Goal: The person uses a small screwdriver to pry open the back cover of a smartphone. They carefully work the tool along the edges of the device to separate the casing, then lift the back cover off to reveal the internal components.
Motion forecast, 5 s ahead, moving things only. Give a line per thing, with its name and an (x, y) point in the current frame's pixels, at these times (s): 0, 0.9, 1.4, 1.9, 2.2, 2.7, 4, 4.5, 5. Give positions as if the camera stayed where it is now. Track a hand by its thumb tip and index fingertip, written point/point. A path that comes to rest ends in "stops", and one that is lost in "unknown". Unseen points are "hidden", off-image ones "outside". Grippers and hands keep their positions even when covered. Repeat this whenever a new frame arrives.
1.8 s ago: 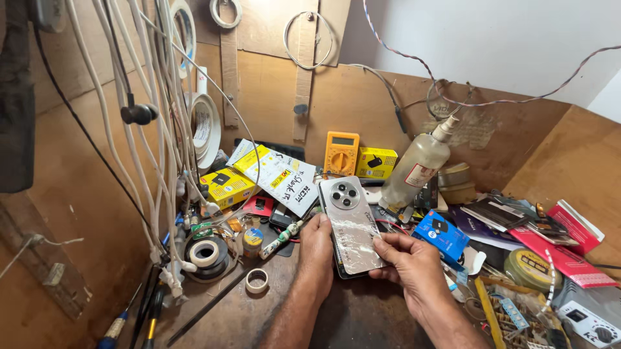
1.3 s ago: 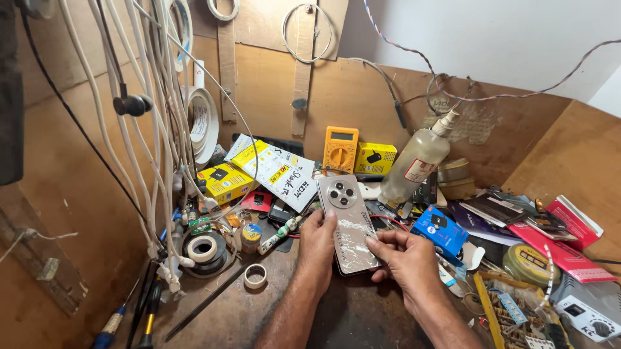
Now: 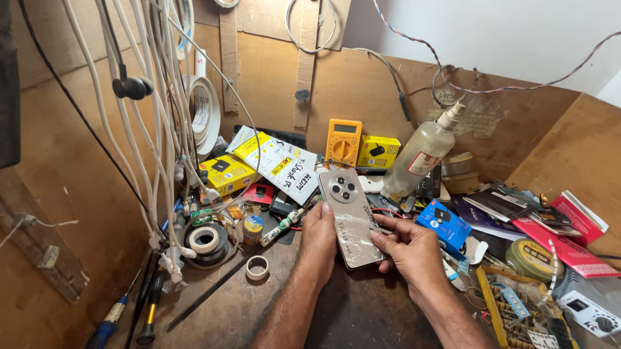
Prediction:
silver phone back cover: (352, 218) (351, 221) (350, 222) (350, 219) (347, 211) (347, 208) (367, 223) (363, 235) (347, 235)
black smartphone body: (349, 221) (350, 223) (350, 223) (350, 219) (347, 211) (347, 208) (367, 223) (365, 231) (349, 233)
left hand: (325, 203)/(344, 206) (325, 201)/(344, 205) (346, 214)/(344, 205) (343, 211)/(342, 198) (337, 205)/(336, 195) (334, 198)/(333, 190) (315, 192)/(319, 191) (319, 188)/(326, 185) (313, 189)/(328, 191)
right hand: (372, 237)/(375, 219) (371, 238)/(374, 221) (373, 238)/(378, 226) (388, 231)/(393, 229) (400, 222)/(395, 224) (380, 236)/(379, 235) (399, 234)/(397, 226) (387, 236)/(391, 227) (352, 217)/(364, 220)

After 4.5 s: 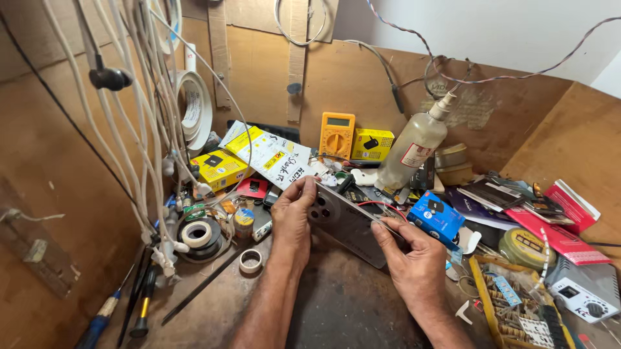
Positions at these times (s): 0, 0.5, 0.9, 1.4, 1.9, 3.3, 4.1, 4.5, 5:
silver phone back cover: (353, 227) (337, 228) (356, 227) (372, 228) (362, 225) (346, 239) (334, 221) (337, 222) (343, 222)
black smartphone body: (355, 223) (339, 225) (357, 224) (372, 228) (362, 227) (346, 239) (334, 221) (337, 222) (343, 222)
left hand: (310, 181)/(317, 179) (303, 182)/(318, 184) (306, 181)/(316, 180) (344, 218)/(346, 205) (337, 213)/(340, 205) (344, 214)/(349, 209) (323, 202)/(328, 194) (328, 204)/(333, 186) (332, 202)/(329, 188)
right hand: (376, 227)/(381, 219) (341, 209)/(353, 212) (400, 241)/(394, 234) (421, 200)/(407, 207) (416, 216)/(398, 211) (371, 220)/(365, 229) (359, 244)/(347, 232) (362, 237)/(355, 239) (364, 218)/(358, 224)

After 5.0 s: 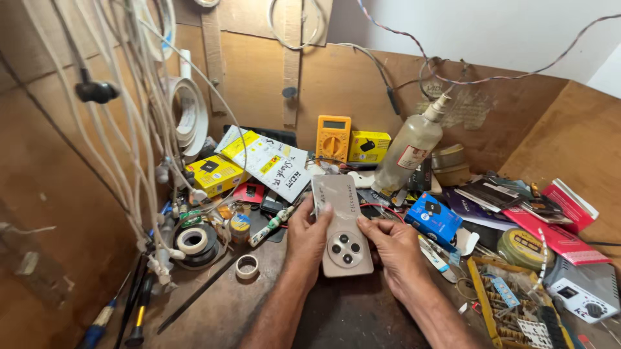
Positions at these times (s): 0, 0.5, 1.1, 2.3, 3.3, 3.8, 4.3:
silver phone back cover: (342, 226) (351, 227) (342, 238) (349, 260) (349, 263) (347, 264) (343, 244)
black smartphone body: (342, 226) (351, 227) (342, 238) (349, 260) (349, 263) (347, 264) (343, 244)
left hand: (330, 205)/(326, 192) (333, 212)/(341, 204) (321, 202)/(325, 196) (326, 198)/(330, 206) (330, 201)/(336, 209) (326, 200)/(333, 207) (341, 207)/(342, 205)
right hand: (362, 221)/(356, 227) (371, 220)/(362, 222) (360, 231)/(351, 229) (348, 204)/(349, 212) (346, 202)/(349, 216) (361, 208)/(348, 220) (357, 222)/(348, 227)

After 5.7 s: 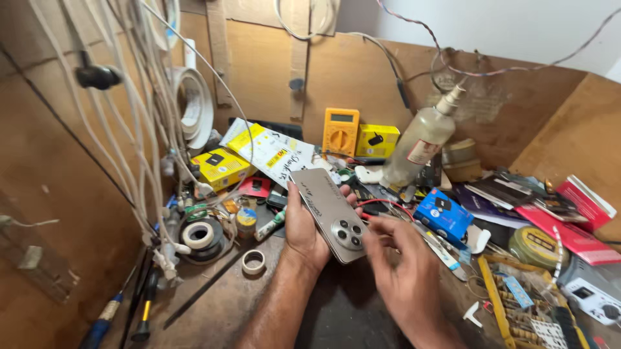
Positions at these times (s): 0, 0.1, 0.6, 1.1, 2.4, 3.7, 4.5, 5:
silver phone back cover: (330, 214) (328, 214) (321, 211) (327, 209) (322, 225) (324, 224) (323, 212) (327, 214)
left hand: (287, 181)/(337, 177) (283, 183)/(332, 176) (286, 185)/(335, 184) (299, 189)/(339, 186) (281, 202)/(327, 190) (285, 200)/(329, 189) (311, 186)/(322, 181) (315, 189)/(329, 181)
right hand: (369, 239)/(376, 226) (345, 267)/(349, 243) (325, 272)/(319, 240) (327, 263)/(319, 228) (326, 281)/(328, 261) (340, 283)/(328, 266) (355, 255)/(357, 227) (366, 240)/(360, 219)

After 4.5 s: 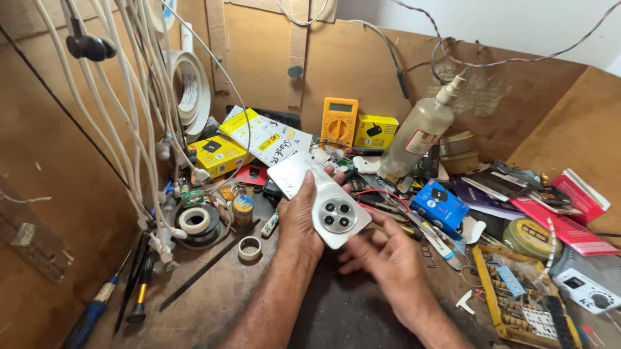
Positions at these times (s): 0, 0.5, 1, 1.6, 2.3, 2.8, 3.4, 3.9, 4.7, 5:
silver phone back cover: (320, 199) (325, 200) (327, 205) (329, 211) (337, 222) (334, 218) (338, 220) (338, 221) (346, 225) (345, 226)
black smartphone body: (320, 199) (325, 200) (327, 205) (329, 211) (337, 222) (334, 218) (338, 220) (338, 221) (346, 225) (345, 226)
left hand: (309, 171)/(320, 167) (313, 175)/(327, 168) (303, 165)/(303, 154) (305, 167)/(296, 162) (320, 173)/(314, 167) (317, 173)/(310, 167) (309, 177)/(308, 174) (304, 175)/(309, 169) (316, 176)/(319, 172) (314, 178)/(318, 172)
right hand: (353, 241)/(355, 213) (363, 226)/(358, 206) (387, 221)/(369, 211) (373, 231)/(366, 233) (357, 226)/(361, 238) (327, 261)/(347, 224) (379, 237)/(360, 224) (375, 235)/(365, 237) (343, 166)/(337, 182) (348, 184)/(340, 206)

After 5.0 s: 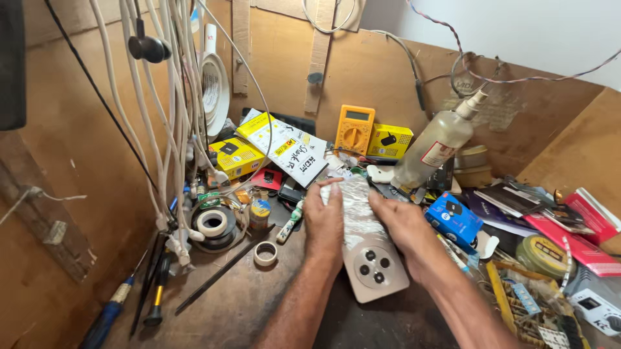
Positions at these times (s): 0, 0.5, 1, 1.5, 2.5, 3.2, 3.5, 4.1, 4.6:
silver phone back cover: (365, 238) (358, 232) (369, 230) (369, 241) (389, 223) (391, 229) (392, 232) (391, 215) (383, 237)
black smartphone body: (365, 238) (358, 232) (369, 230) (369, 241) (389, 223) (391, 229) (392, 232) (391, 215) (383, 237)
left hand: (336, 187)/(340, 182) (328, 183)/(335, 178) (334, 178)/(348, 174) (342, 182)/(341, 191) (347, 195)/(338, 188) (357, 208)/(356, 193) (362, 211)/(362, 196) (361, 205)/(352, 191) (380, 237)/(381, 227)
right hand: (371, 196)/(360, 217) (399, 263)/(381, 251) (409, 263)/(395, 243) (403, 262)/(392, 241) (452, 240)/(426, 235) (460, 227)/(437, 227) (452, 225)/(432, 230) (455, 228)/(431, 225) (430, 220)/(414, 225)

